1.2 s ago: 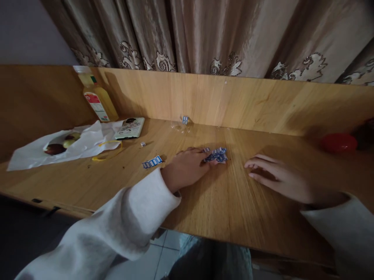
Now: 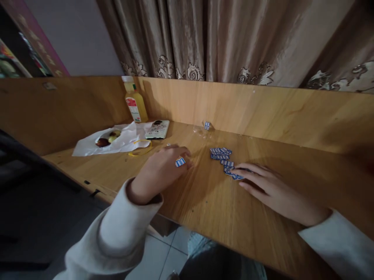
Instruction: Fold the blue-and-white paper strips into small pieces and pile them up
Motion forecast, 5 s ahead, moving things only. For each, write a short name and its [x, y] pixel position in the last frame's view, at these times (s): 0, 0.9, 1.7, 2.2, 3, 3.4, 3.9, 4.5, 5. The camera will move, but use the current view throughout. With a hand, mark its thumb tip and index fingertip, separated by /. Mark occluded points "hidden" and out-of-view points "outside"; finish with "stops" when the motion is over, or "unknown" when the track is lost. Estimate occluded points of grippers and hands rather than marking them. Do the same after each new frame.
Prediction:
blue-and-white paper strip: [181, 162] [233, 163] hidden hidden hidden hidden hidden hidden hidden
bunch of blue-and-white paper strips: [233, 171] [251, 176] [256, 183] [258, 184] [256, 182] [257, 182] [259, 184] [256, 183] [256, 183]
left hand: [193, 161]/[193, 158] [248, 170]/[252, 170] [251, 186]/[258, 186] [252, 185]/[255, 187] [254, 180]/[254, 186] [250, 184]/[252, 186] [252, 183]/[259, 184] [251, 184]/[255, 184] [250, 184]/[258, 185]
right hand: [243, 184]/[232, 172] [253, 180]/[245, 175] [268, 179]/[261, 172] [256, 191]/[253, 187] [255, 187]/[257, 190] [257, 188]/[262, 177] [256, 189]/[256, 187] [257, 188]/[255, 187] [263, 189]/[261, 189]

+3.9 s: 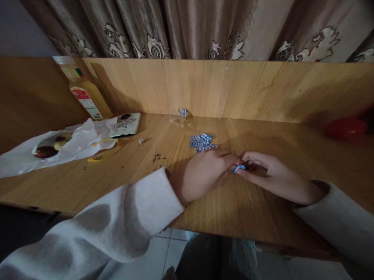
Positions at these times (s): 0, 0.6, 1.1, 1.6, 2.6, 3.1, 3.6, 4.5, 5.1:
bunch of blue-and-white paper strips: [239, 167] [236, 167] [236, 166] [237, 168] [238, 161] [237, 158] [245, 163] [241, 166] [237, 171]
right hand: [237, 172]/[236, 171] [237, 171]/[235, 171] [243, 172]/[242, 171] [237, 172]/[238, 173] [246, 159]/[241, 157] [242, 163]/[234, 157] [249, 157]/[246, 156] [252, 163]/[247, 164] [239, 171]/[239, 169]

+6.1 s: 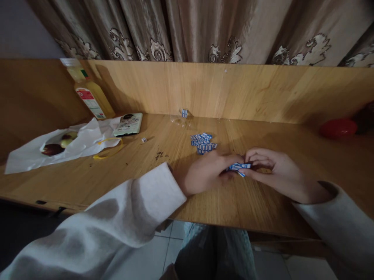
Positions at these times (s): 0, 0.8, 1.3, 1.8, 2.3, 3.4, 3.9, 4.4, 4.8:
left hand: [237, 173]/[245, 168] [234, 170]/[243, 169] [233, 170]/[240, 172] [234, 173]/[242, 166] [236, 175]/[231, 172] [229, 167]/[237, 169] stops
right hand: [242, 173]/[246, 167] [241, 175]/[240, 171] [241, 174]/[242, 174] [241, 174]/[242, 176] [240, 173]/[240, 175] [260, 159]/[256, 153] [258, 155]/[254, 155] [263, 155]/[259, 153] [264, 156]/[260, 155]

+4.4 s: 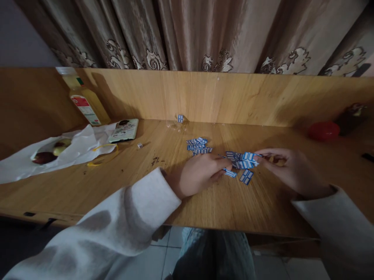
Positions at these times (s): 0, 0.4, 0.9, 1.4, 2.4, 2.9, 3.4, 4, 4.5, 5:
bunch of blue-and-white paper strips: [237, 166] [237, 168] [235, 174] [237, 174] [237, 173] [234, 175] [238, 173] [240, 171] [239, 171] [234, 173]
left hand: [225, 171]/[231, 174] [226, 172]/[231, 175] [229, 172]/[238, 173] [229, 174]/[234, 175] [232, 174]/[241, 174] [228, 177]/[238, 174] [232, 180]/[237, 182] [231, 180]/[238, 181] [231, 178]/[238, 182] [227, 172]/[233, 173]
right hand: [256, 158]/[252, 156] [257, 159]/[253, 158] [237, 172]/[234, 173] [235, 176]/[233, 178] [244, 174]/[242, 167] [250, 167]/[247, 164] unknown

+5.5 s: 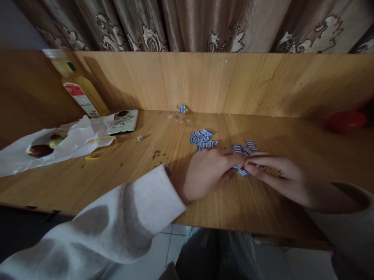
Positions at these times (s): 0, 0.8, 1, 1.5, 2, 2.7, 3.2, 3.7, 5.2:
bunch of blue-and-white paper strips: [241, 170] [239, 166] [239, 165] [243, 168] [241, 163] [248, 163] [245, 165] [242, 169] [244, 173]
left hand: [234, 169]/[240, 169] [236, 169]/[242, 168] [236, 168]/[244, 167] [238, 171]/[250, 169] [234, 167]/[250, 163] [233, 169]/[250, 169] [234, 170]/[245, 170] [235, 170]/[244, 171] [238, 171]/[246, 174]
right hand: [245, 170]/[240, 173] [240, 172]/[240, 176] [239, 171]/[241, 175] [255, 173]/[251, 164] [253, 167]/[247, 165] [259, 160]/[258, 162] [258, 153]/[252, 149] [251, 169]/[249, 170] [244, 171]/[244, 179]

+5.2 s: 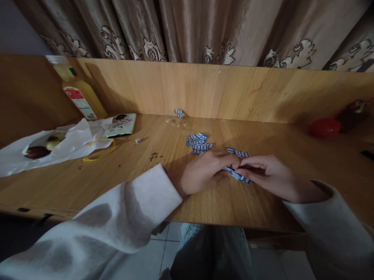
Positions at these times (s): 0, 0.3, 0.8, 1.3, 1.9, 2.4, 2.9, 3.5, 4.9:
bunch of blue-and-white paper strips: [236, 173] [233, 171] [232, 171] [232, 170] [233, 174] [232, 174] [232, 175] [232, 173] [227, 170]
left hand: [230, 171]/[237, 174] [227, 171]/[237, 169] [228, 173]/[232, 174] [229, 171]/[235, 173] [224, 190]/[238, 178] [223, 182]/[227, 175] [222, 184]/[229, 179] [230, 185]/[238, 178] [221, 169]/[227, 172]
right hand: [236, 171]/[236, 179] [240, 180]/[236, 170] [239, 179]/[237, 173] [235, 175]/[234, 174] [236, 174]/[235, 175] [236, 176]/[234, 175] [235, 177]/[233, 176] [235, 176]/[234, 177] [257, 161]/[262, 152]

